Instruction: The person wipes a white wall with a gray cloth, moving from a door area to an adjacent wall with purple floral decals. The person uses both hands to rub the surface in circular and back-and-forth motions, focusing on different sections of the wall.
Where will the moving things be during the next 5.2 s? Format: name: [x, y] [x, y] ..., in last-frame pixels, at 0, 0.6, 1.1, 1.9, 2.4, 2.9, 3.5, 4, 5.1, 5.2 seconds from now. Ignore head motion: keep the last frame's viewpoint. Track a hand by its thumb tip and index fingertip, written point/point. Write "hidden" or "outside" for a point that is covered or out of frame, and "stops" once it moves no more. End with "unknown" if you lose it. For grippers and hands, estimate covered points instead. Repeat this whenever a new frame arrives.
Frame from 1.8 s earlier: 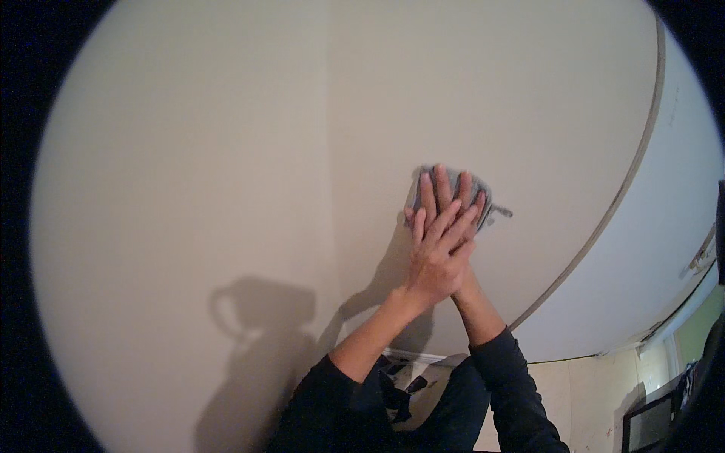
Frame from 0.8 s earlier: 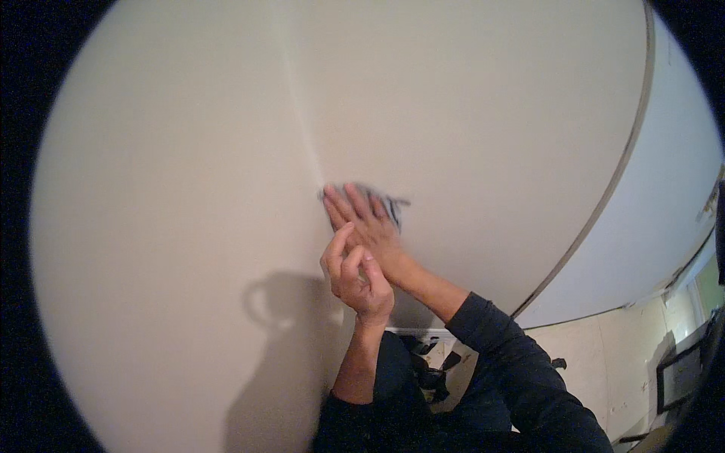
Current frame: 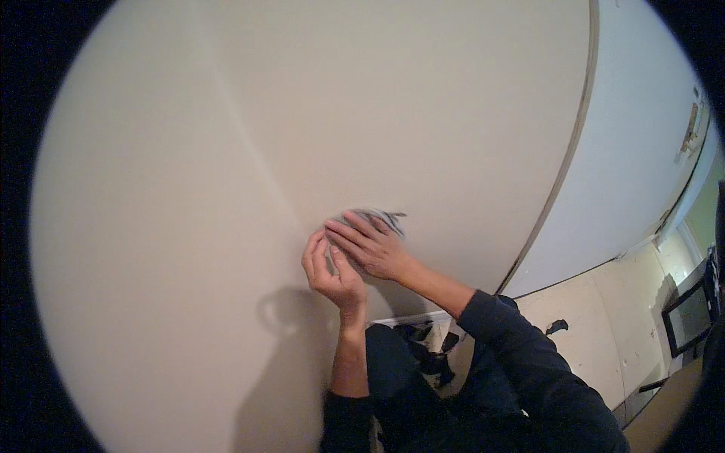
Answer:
gray cloth: [362, 236] [430, 225] [437, 215] [475, 169] [495, 172] [515, 213] [533, 137] [506, 242] [503, 218] [500, 215]
left hand: [331, 251]/[324, 236] [338, 243]/[330, 230] [363, 220]/[359, 208] [400, 205]/[403, 194] [423, 203]/[431, 193] [434, 204]/[445, 195] [432, 208]/[444, 196] [439, 222]/[448, 213] [503, 255]/[498, 251] [502, 249]/[496, 243]
right hand: [349, 249]/[332, 228] [405, 236]/[400, 210] [409, 230]/[403, 206] [442, 184]/[453, 148] [461, 182]/[481, 146] [489, 215]/[512, 192] [505, 151]/[525, 115] [482, 247]/[498, 226] [479, 232]/[477, 215] [476, 224]/[475, 205]

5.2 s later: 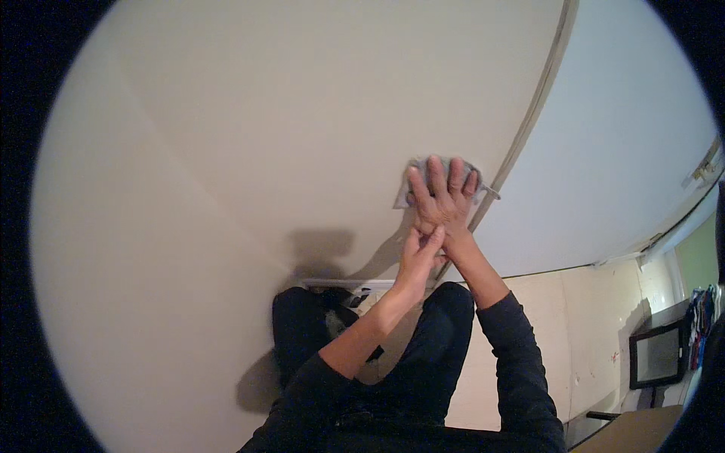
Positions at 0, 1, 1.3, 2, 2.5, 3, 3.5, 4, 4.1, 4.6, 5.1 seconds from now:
gray cloth: [441, 183] [378, 197] [321, 178] [297, 187] [269, 181] [253, 185] [323, 225] [322, 227] [340, 234] [327, 214] [363, 180]
left hand: [437, 227]/[436, 218] [414, 228]/[399, 218] [358, 212]/[336, 200] [330, 210]/[324, 206] [299, 201]/[300, 199] [282, 213]/[284, 208] [358, 240]/[369, 246] [348, 244]/[362, 251] [376, 252]/[390, 262] [316, 264]/[316, 261] [287, 220]/[286, 214]
right hand: [409, 189]/[405, 166] [359, 208]/[349, 188] [303, 192]/[287, 168] [287, 208]/[265, 187] [263, 199]/[240, 183] [245, 204]/[222, 183] [318, 240]/[296, 226] [312, 244]/[289, 233] [338, 252]/[314, 240] [321, 236]/[293, 216] [348, 202]/[326, 175]

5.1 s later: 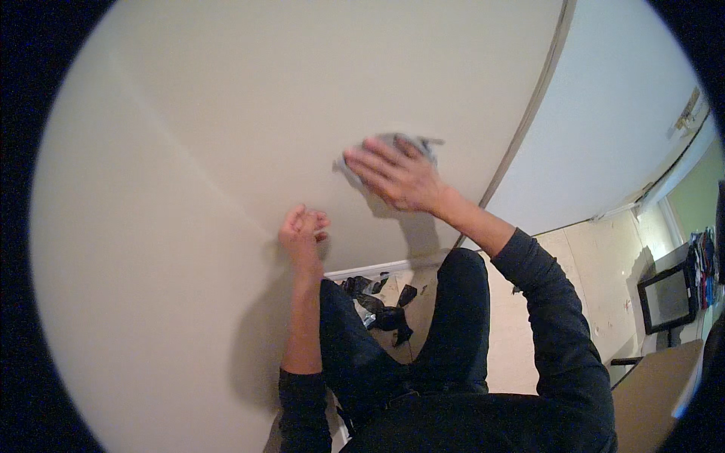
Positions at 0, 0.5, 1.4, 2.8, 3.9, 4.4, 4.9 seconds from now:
gray cloth: [387, 160] [413, 211] [419, 194] [486, 161] [465, 204] [447, 240] [449, 257]
left hand: [311, 211]/[308, 205] [320, 141]/[311, 128] [359, 151]/[358, 149] [373, 226]/[368, 217] [390, 239]/[382, 228] [384, 262]/[377, 253] [375, 277]/[368, 268]
right hand: [374, 183]/[351, 159] [407, 229]/[384, 218] [401, 181]/[443, 181] [454, 161]/[491, 144] [442, 200]/[474, 191] [443, 230]/[459, 234] [452, 246]/[453, 246]

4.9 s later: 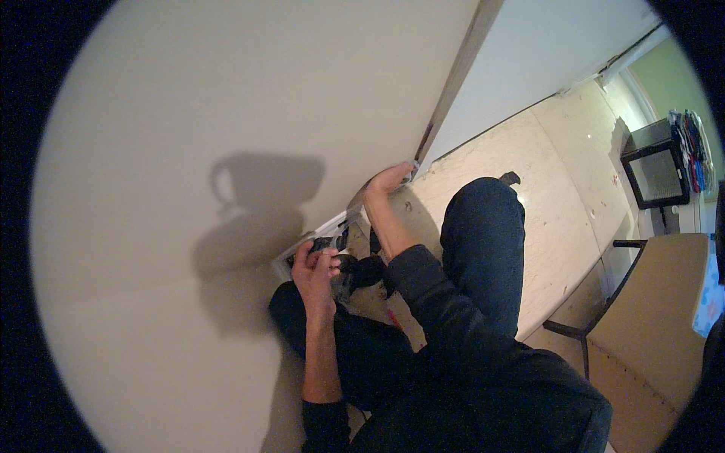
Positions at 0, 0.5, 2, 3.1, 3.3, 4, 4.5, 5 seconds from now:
gray cloth: [404, 176] [399, 182] [351, 115] [379, 74] [365, 143] [330, 164] [309, 171] [296, 196]
left hand: [326, 250]/[314, 240] [321, 260]/[310, 253] [270, 266]/[259, 261] [298, 266]/[288, 257] [311, 229]/[303, 222] [308, 232]/[296, 226] [289, 242]/[278, 239] [342, 219]/[341, 214]
right hand: [403, 163]/[404, 161] [403, 164]/[388, 155] [320, 141]/[346, 97] [348, 125]/[322, 103] [366, 167]/[335, 165] [352, 183]/[313, 191] [329, 189]/[292, 196] [323, 213]/[286, 216]

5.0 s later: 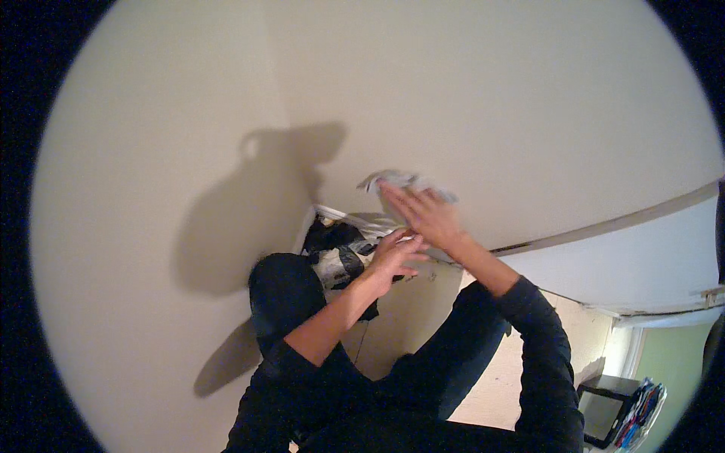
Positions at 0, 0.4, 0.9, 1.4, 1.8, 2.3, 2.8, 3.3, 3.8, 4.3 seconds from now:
gray cloth: [408, 188] [373, 195] [346, 179] [336, 153] [339, 202] [391, 227] [377, 222] [414, 227] [357, 204] [337, 143]
left hand: [418, 238]/[416, 234] [395, 225]/[405, 235] [373, 218]/[378, 224] [391, 222]/[390, 218] [396, 226]/[395, 222] [332, 179]/[334, 178] [300, 183]/[305, 180] [301, 182]/[306, 182] [297, 184]/[304, 184] [293, 194]/[301, 199]
right hand: [407, 219]/[387, 191] [379, 224]/[357, 200] [353, 205]/[332, 184] [334, 181]/[313, 156] [339, 225]/[326, 208] [396, 241]/[385, 226] [380, 236]/[364, 223] [417, 244]/[399, 227] [362, 223]/[344, 204] [330, 177]/[310, 147]

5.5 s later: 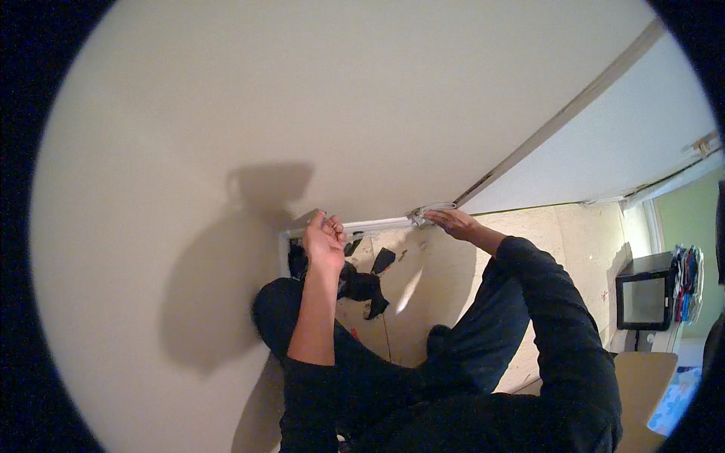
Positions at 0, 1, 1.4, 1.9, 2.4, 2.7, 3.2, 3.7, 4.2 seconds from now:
gray cloth: [433, 213] [400, 214] [372, 184] [345, 192] [323, 213] [279, 91] [216, 116] [235, 157] outside
left hand: [319, 211]/[322, 212] [323, 215]/[327, 219] [306, 218]/[310, 219] [287, 225]/[292, 228] [275, 231]/[283, 234] [283, 233]/[290, 234] [230, 224]/[243, 215] [210, 238]/[218, 225] [211, 185]/[228, 174]
right hand: [437, 225]/[423, 213] [407, 228]/[391, 217] [375, 209]/[349, 193] [356, 212]/[326, 200] [333, 229]/[310, 221] [276, 142]/[238, 114] [232, 168]/[195, 146] [244, 196]/[213, 176] [247, 49]/[222, 3]

